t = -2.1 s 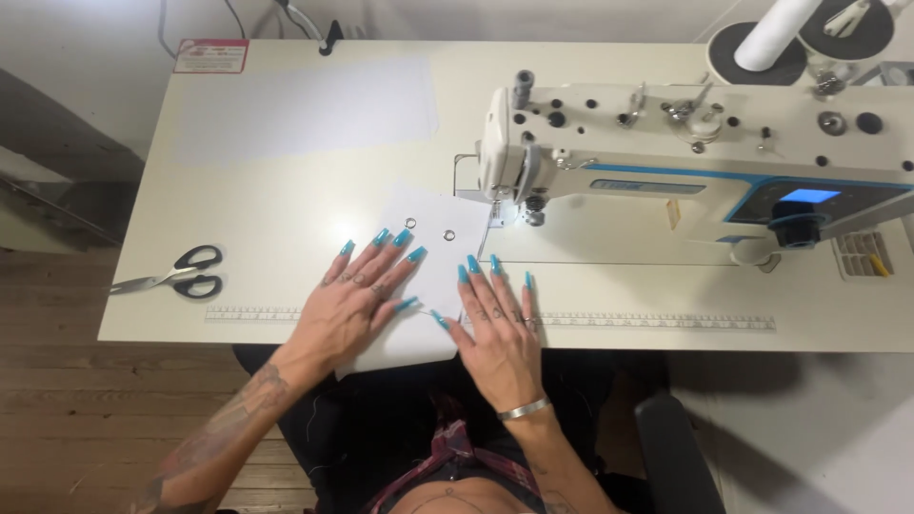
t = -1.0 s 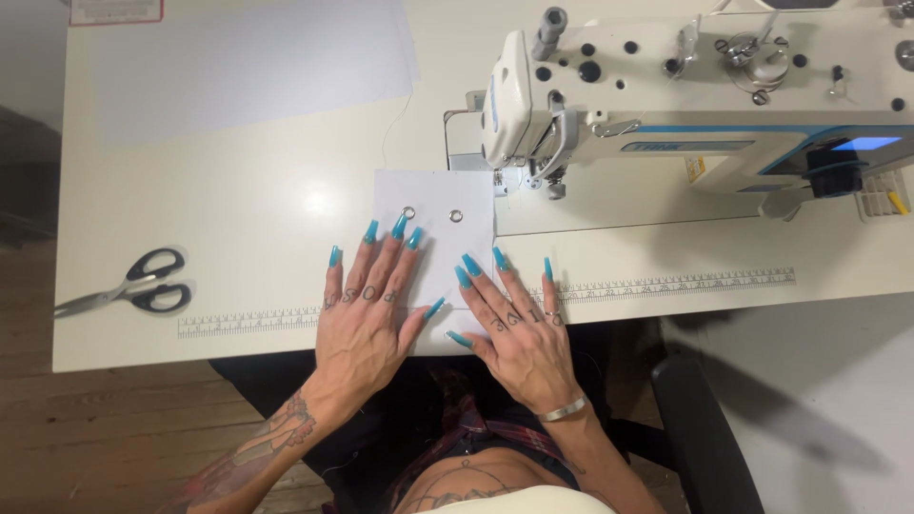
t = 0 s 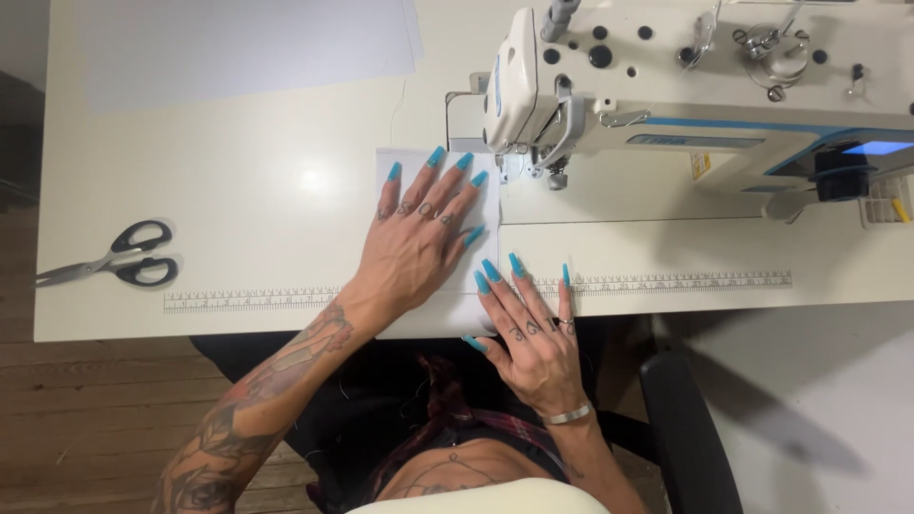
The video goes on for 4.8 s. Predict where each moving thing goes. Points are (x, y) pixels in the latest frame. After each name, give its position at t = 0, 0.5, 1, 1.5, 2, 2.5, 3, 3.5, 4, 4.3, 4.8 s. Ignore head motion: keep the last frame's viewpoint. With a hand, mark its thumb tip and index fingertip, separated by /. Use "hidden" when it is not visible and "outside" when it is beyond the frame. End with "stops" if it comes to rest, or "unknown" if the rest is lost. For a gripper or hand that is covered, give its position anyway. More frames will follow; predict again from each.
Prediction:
white fabric piece with two metal eyelets: (438, 250) (443, 249) (445, 243) (444, 242) (438, 258) (441, 257) (441, 255) (441, 255) (442, 260) (442, 272) (448, 288)
left hand: (471, 233)/(477, 184) (479, 216)/(487, 174) (487, 199)/(489, 152) (483, 213)/(485, 166) (468, 230)/(482, 188) (484, 227)/(487, 185) (483, 229)/(486, 187) (483, 230)/(486, 185) (491, 261)/(500, 222) (491, 306)/(494, 257) (493, 311)/(503, 280)
right hand: (474, 343)/(480, 290) (476, 341)/(486, 289) (477, 330)/(494, 276) (469, 338)/(486, 285) (479, 354)/(485, 314) (480, 352)/(490, 311) (478, 353)/(488, 310) (478, 352)/(487, 309) (478, 352)/(493, 310) (517, 367)/(538, 343) (502, 342)/(499, 346)

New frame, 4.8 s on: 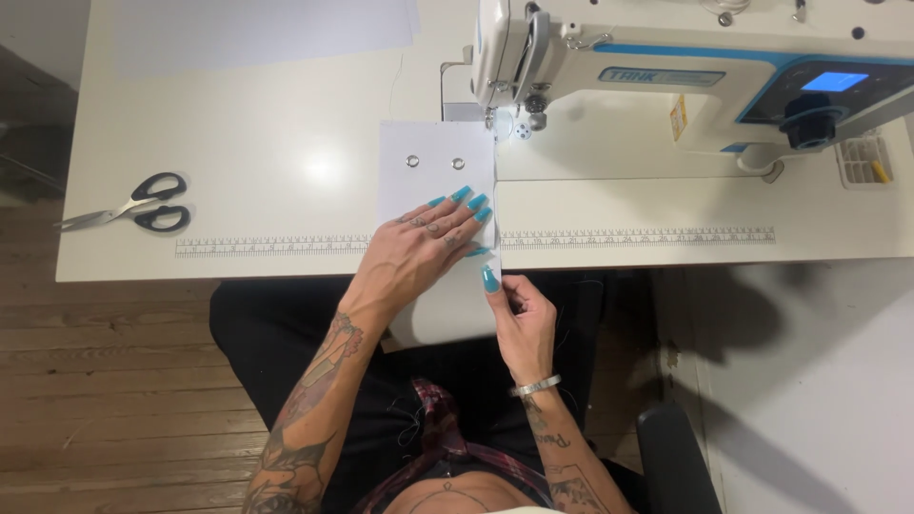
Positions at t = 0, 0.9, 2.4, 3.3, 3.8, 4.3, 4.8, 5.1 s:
white fabric piece with two metal eyelets: (438, 226) (442, 219) (438, 223) (432, 207) (426, 224) (427, 227) stops
left hand: (480, 244)/(490, 214) (465, 244)/(488, 227) (456, 255)/(486, 236) (463, 221)/(476, 212) (472, 184)/(457, 129) (462, 183)/(443, 130) (466, 193)/(476, 157) (462, 193)/(471, 154)
right hand: (490, 280)/(488, 287) (484, 284)/(479, 296) (476, 289)/(471, 297) (467, 272)/(473, 236) (450, 289)/(465, 246) (446, 297)/(463, 254) (452, 300)/(468, 257) (455, 301)/(472, 258)

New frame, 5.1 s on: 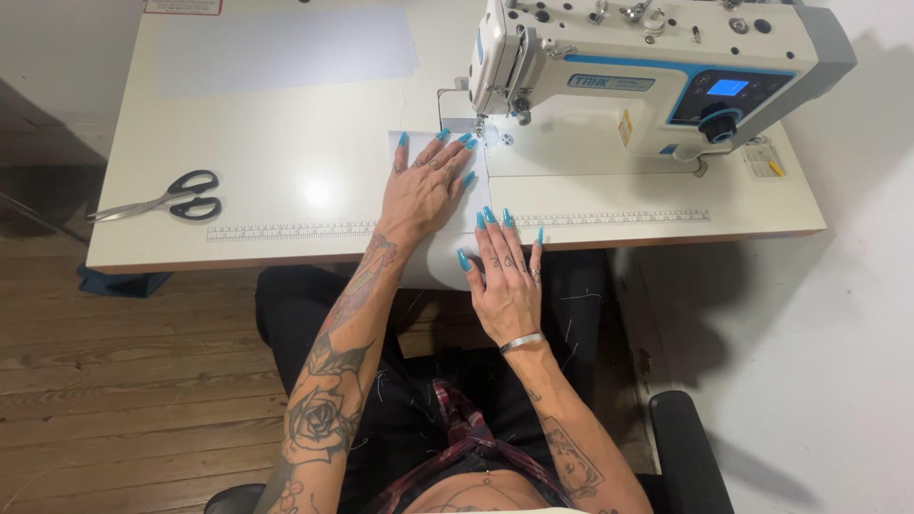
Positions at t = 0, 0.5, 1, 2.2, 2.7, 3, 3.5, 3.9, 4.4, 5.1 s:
white fabric piece with two metal eyelets: (438, 211) (445, 204) (449, 189) (462, 163) (462, 149) (462, 140) (464, 142) (466, 130) (465, 127) (415, 166)
left hand: (465, 178)/(469, 151) (474, 168)/(471, 145) (470, 146)/(474, 123) (466, 112)/(469, 87) (467, 99)/(470, 77) (467, 93)/(468, 72) (460, 79)/(468, 53) (454, 96)/(472, 73) (464, 97)/(473, 71) (436, 190)/(463, 163)
right hand: (466, 262)/(478, 226) (466, 256)/(482, 221) (466, 233)/(483, 202) (472, 180)/(484, 161) (469, 174)/(485, 153) (471, 173)/(486, 150) (471, 188)/(481, 162) (470, 194)/(480, 162) (488, 205)/(487, 179) (497, 204)/(494, 183)

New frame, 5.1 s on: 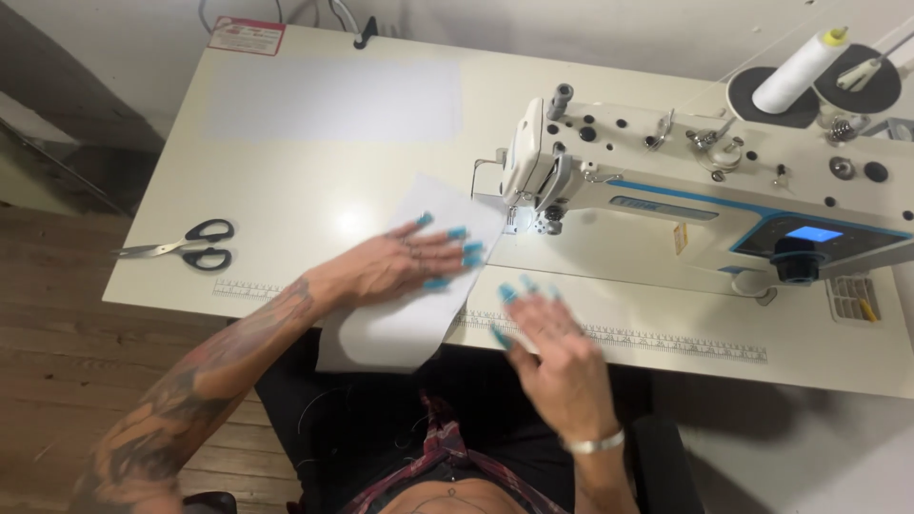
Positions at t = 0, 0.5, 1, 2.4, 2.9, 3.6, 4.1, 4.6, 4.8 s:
white fabric piece with two metal eyelets: (414, 278) (412, 339) (385, 323) (288, 294) (288, 294) (288, 294) (262, 290) stops
black-handled scissors: (180, 247) (180, 247) (180, 247) (123, 240) (300, 384) (419, 373) (430, 361) (372, 337) (382, 353)
left hand: (441, 294)/(475, 268) (437, 369)/(477, 351) (412, 362)/(441, 316) (86, 256)/(97, 265) (245, 390)/(253, 387) (347, 378)/(356, 325) (257, 318)/(284, 299) (246, 314)/(274, 302) (247, 313)/(279, 297)
right hand: (495, 342)/(500, 310) (475, 321)/(464, 290) (504, 294)/(509, 263) (411, 336)/(416, 311) (345, 389)/(341, 375) (405, 396)/(418, 385) (417, 374)/(417, 403) (359, 358)/(365, 380) (367, 372)/(383, 394)

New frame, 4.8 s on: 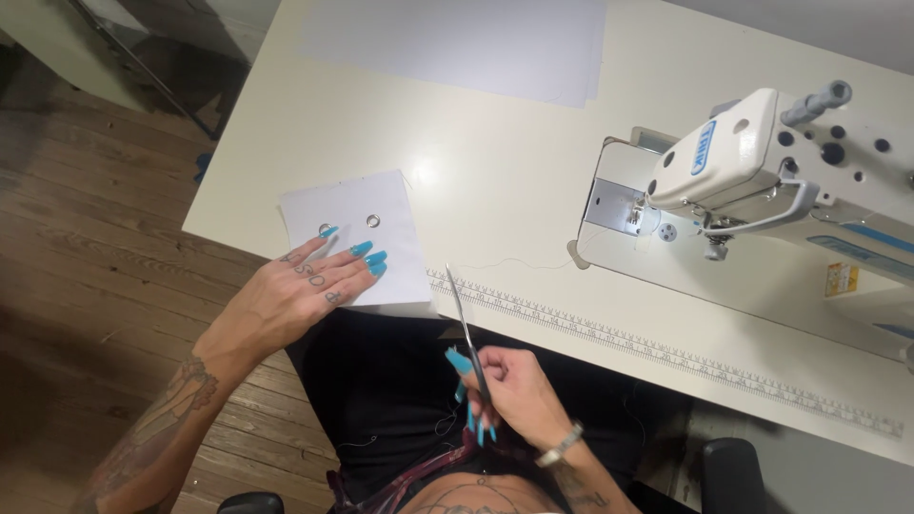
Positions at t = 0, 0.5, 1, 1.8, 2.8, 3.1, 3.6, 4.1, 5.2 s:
white fabric piece with two metal eyelets: (357, 261) (333, 208) (346, 250) (358, 260) (404, 272) (397, 255) (394, 266) stops
black-handled scissors: (470, 344) (599, 379) (453, 348) (440, 327) (418, 361) (413, 344) (427, 335) (393, 235) (407, 197)
left hand: (338, 280)/(376, 270) (325, 251)/(315, 172) (344, 302)/(341, 247) (355, 315)/(357, 266) (445, 229)/(457, 151) (442, 171)/(424, 194) (342, 98)/(353, 136) (363, 78)/(378, 119) (306, 305)/(283, 295)
right hand: (456, 366)/(469, 393) (584, 434)/(583, 416) (441, 388)/(484, 379) (440, 363)/(480, 365) (424, 364)/(434, 310) (430, 367)/(436, 304) (429, 364)/(429, 301) (418, 246)/(375, 308) (432, 195)/(375, 230)

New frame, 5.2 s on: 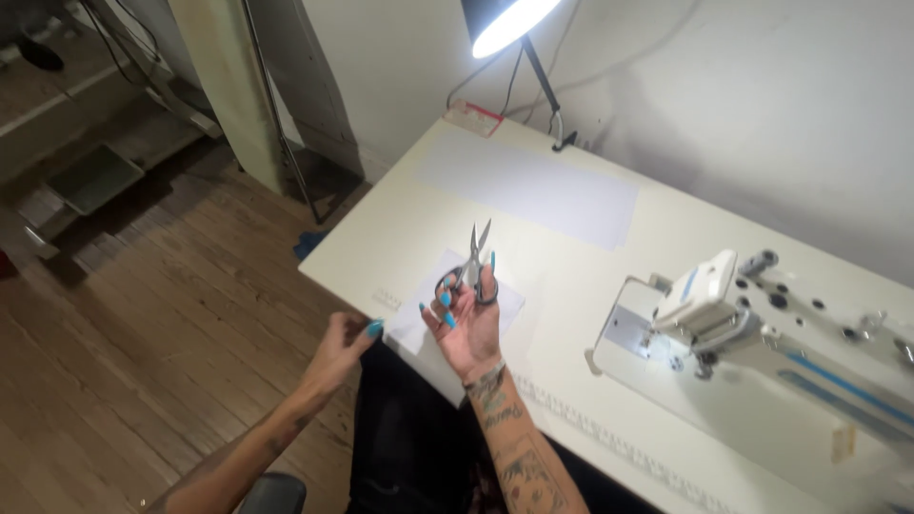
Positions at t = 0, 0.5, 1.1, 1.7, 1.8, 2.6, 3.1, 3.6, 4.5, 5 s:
white fabric piece with two metal eyelets: (446, 314) (455, 334) (445, 329) (346, 340) (344, 336) (354, 349) (433, 375) (495, 398) (512, 366) (520, 360)
black-handled scissors: (473, 267) (705, 467) (791, 507) stops
left hand: (377, 328)/(359, 321) (406, 340)/(391, 354) (409, 338)/(398, 337) (298, 328)/(279, 330) (297, 327)/(280, 327) (304, 356)/(296, 348) (402, 387)/(393, 376) (447, 393)/(477, 275) (518, 331)/(512, 318) (510, 374)/(537, 335)
right hand: (492, 267)/(446, 280) (694, 510)/(744, 492) outside (459, 368)/(509, 312) (450, 338)/(484, 289) (483, 362)/(520, 313) (532, 316)/(487, 292) (540, 350)/(536, 344) (641, 354)/(654, 382) (584, 411)/(610, 375)

